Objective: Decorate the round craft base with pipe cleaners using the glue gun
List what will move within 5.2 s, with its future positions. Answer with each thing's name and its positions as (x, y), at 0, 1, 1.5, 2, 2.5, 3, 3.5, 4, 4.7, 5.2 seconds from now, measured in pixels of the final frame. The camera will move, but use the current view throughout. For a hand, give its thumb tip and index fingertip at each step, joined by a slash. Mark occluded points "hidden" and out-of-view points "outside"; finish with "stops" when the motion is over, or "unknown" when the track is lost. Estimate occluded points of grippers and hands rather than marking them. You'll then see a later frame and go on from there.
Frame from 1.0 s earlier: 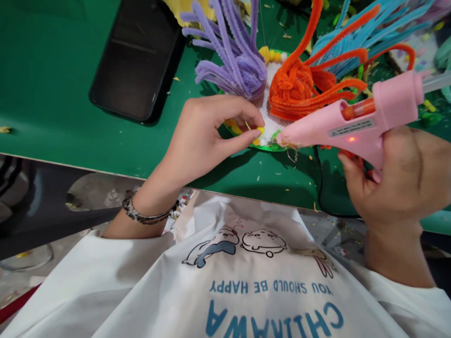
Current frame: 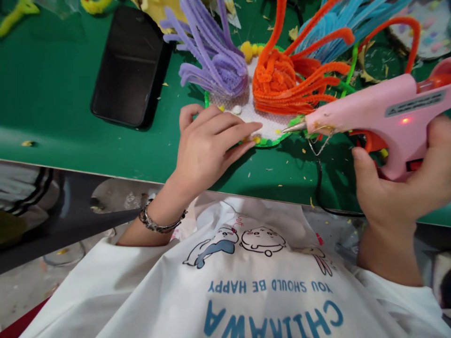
pink hot glue gun: (398, 110) (450, 135) (446, 138) (443, 141) outside outside (449, 144) stops
green pom-pom: hidden (446, 98) outside outside (267, 127) (274, 137) hidden hidden hidden hidden
green pom-pom: hidden (437, 121) (425, 125) (416, 129) outside (435, 124) (424, 125) (422, 124) (421, 124) (419, 125)
small white pom-pom: hidden hidden hidden (424, 110) outside (443, 109) (434, 109) (431, 108) stops
left hand: (256, 139)/(260, 135) (429, 164)/(434, 90) unknown
right hand: (335, 160)/(407, 111) outside/(396, 152) unknown

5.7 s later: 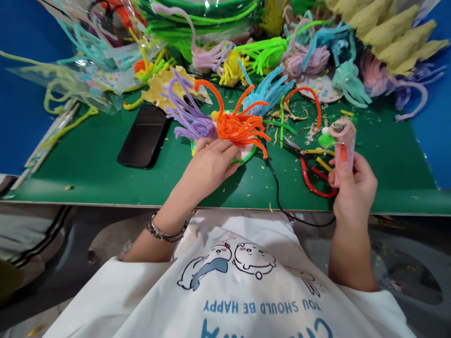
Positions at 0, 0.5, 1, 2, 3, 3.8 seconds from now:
pink hot glue gun: (345, 147) (350, 150) (340, 127) (318, 125) (362, 123) (357, 130)
green pom-pom: hidden (214, 140) (159, 98) (290, 121) (294, 154) hidden
green pom-pom: (326, 140) (331, 139) (319, 113) (300, 128) hidden hidden
small white pom-pom: (325, 131) (335, 135) (322, 111) hidden (358, 101) (355, 118)
left hand: (236, 161)/(237, 162) (215, 143)/(216, 143) (160, 88)/(204, 97) (299, 114)/(278, 137) (289, 157)/(293, 140) (356, 111)/(349, 115)
right hand: (338, 158)/(333, 155) (343, 159)/(338, 160) (333, 138)/(328, 139) (307, 142)/(308, 138) (364, 129)/(344, 143) (353, 139)/(337, 144)

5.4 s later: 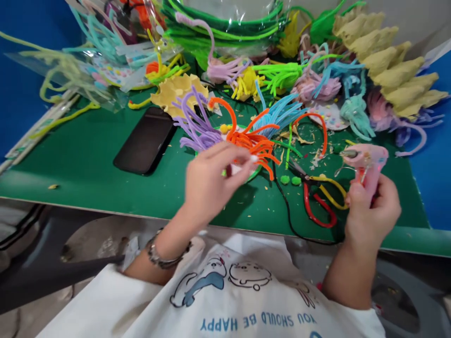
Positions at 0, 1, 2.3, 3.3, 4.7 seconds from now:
pink hot glue gun: (368, 163) (293, 169) (285, 167) (314, 173) (324, 175)
left hand: (251, 162)/(253, 169) (215, 179)/(218, 183) (228, 182)/(230, 184) (231, 178)/(229, 183) (238, 182)/(237, 183)
right hand: (346, 182)/(357, 174) (283, 187)/(297, 168) (286, 186)/(290, 162) (294, 190)/(316, 173) (304, 193)/(320, 176)

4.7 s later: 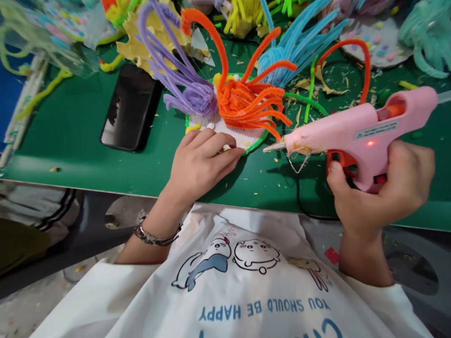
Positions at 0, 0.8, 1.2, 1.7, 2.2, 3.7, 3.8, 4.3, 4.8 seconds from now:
pink hot glue gun: (366, 134) (426, 101) (410, 108) outside outside (446, 131) stops
red and yellow handled scissors: (332, 152) (332, 152) (332, 152) (332, 152) (332, 152) (445, 141) (327, 157) (254, 146) (249, 142)
left hand: (240, 154)/(240, 155) (201, 129)/(207, 128) (200, 124)/(204, 141) (203, 124)/(207, 129) (206, 123)/(211, 123) (208, 122)/(213, 125) stops
right hand: (329, 163)/(359, 136) (363, 144)/(405, 126) (354, 148)/(394, 130) (407, 140)/(448, 131) (411, 140)/(436, 142) (402, 138)/(395, 135) (332, 169)/(329, 161) (258, 159)/(273, 151) (252, 154)/(267, 149)

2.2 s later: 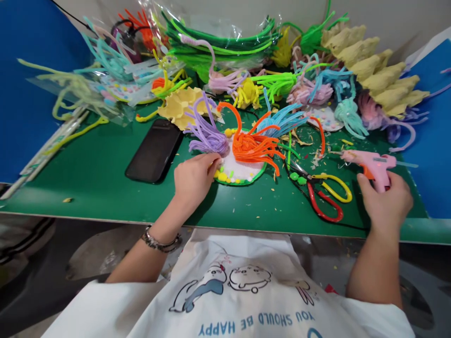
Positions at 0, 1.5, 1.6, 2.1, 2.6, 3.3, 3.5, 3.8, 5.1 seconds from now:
pink hot glue gun: (374, 164) (365, 171) stops
red and yellow handled scissors: (311, 178) (364, 177) (306, 187) (252, 178) (247, 175) (246, 173) (244, 172) (244, 173) (278, 172)
right hand: (357, 175)/(371, 176) (342, 175)/(341, 173) (310, 195)/(307, 189) (257, 188)/(267, 182) (252, 185)/(263, 181) (258, 181)/(261, 179) (255, 180)/(259, 176) (246, 186)/(257, 174) (273, 198)/(291, 184)

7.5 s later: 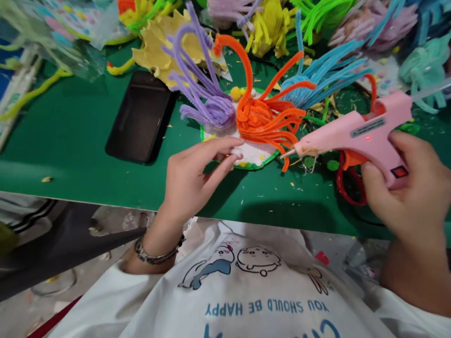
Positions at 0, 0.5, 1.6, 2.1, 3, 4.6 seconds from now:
pink hot glue gun: (365, 133) (360, 138) (324, 140) (327, 142) (401, 146) (399, 158)
left hand: (234, 153)/(242, 145) (244, 159)/(248, 161) (252, 156)/(255, 160) (254, 156)/(255, 159) (264, 158)/(262, 162) (216, 150)/(217, 142)
right hand: (364, 165)/(374, 135) (322, 171)/(360, 143) (330, 160)/(332, 131) (335, 161)/(344, 134) (360, 172)/(402, 152) (358, 179)/(387, 175)

